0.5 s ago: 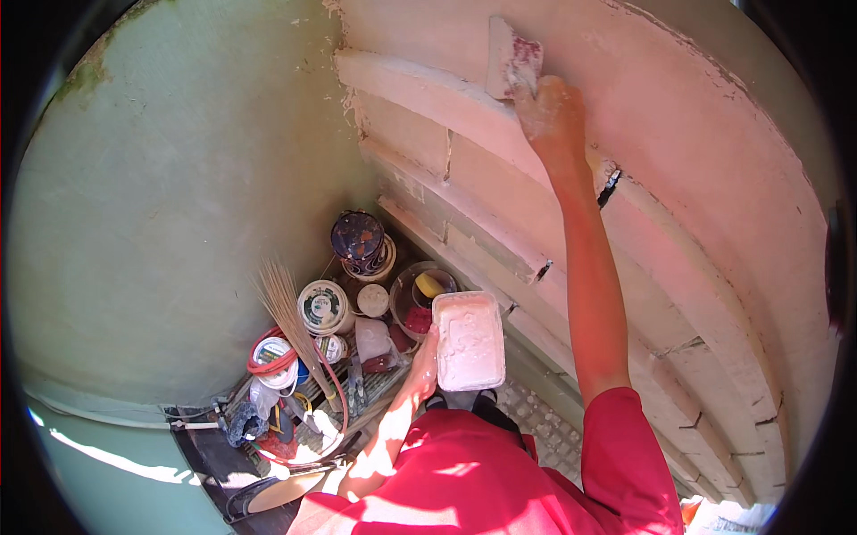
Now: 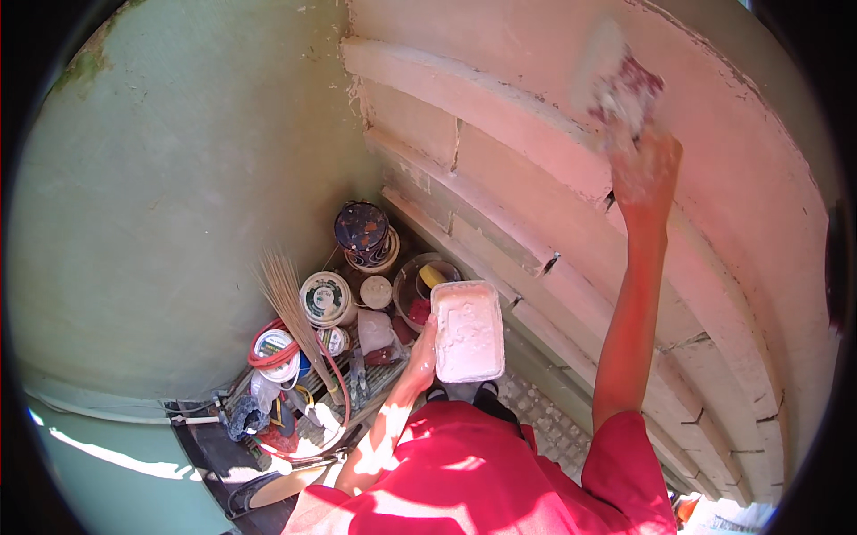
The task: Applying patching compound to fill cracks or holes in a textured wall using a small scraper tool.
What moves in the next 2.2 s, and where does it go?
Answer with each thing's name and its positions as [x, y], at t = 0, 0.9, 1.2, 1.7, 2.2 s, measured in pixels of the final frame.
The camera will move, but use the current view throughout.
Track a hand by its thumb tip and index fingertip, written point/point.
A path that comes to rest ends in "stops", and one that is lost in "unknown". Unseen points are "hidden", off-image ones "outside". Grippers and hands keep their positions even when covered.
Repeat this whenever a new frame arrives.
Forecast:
small compound-coated scraper: [625, 94] [614, 87] [656, 165] [515, 324] [519, 336]
rectangular plastic tub of pink compound: [469, 332] [475, 327] [480, 329] [488, 332] [492, 344]
right hand: [608, 126]/[620, 141] [618, 119]/[607, 91] [648, 208]/[647, 179] [516, 338]/[522, 333] [518, 349]/[524, 350]

